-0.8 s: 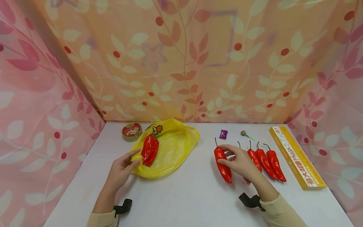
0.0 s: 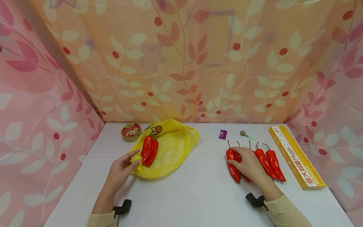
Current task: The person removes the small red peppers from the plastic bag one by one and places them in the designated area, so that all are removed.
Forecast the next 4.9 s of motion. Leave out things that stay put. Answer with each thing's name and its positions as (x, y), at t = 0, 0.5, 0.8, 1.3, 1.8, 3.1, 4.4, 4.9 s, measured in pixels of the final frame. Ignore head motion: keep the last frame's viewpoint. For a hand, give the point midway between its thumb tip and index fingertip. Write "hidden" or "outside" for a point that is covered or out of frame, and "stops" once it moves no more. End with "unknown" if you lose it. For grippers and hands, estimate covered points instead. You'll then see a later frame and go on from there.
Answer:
small red pepper: (146, 149) (146, 149) (146, 149) (146, 149) (146, 149) (146, 150) (172, 144) (193, 154)
right hand: (230, 155) (231, 156) (230, 154) (209, 146) (175, 140) (144, 141) (166, 134) (188, 143)

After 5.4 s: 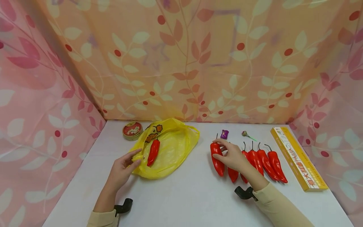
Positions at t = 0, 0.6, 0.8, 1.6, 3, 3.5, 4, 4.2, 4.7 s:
small red pepper: (217, 159) (223, 164) stops
small red pepper: (153, 152) (153, 152) (153, 152) (153, 152) (153, 153) (154, 154) (159, 156) (165, 157) (198, 157)
right hand: (213, 149) (218, 154) (220, 155) (213, 146) (151, 138) (147, 144) (151, 148) (159, 147) (193, 146)

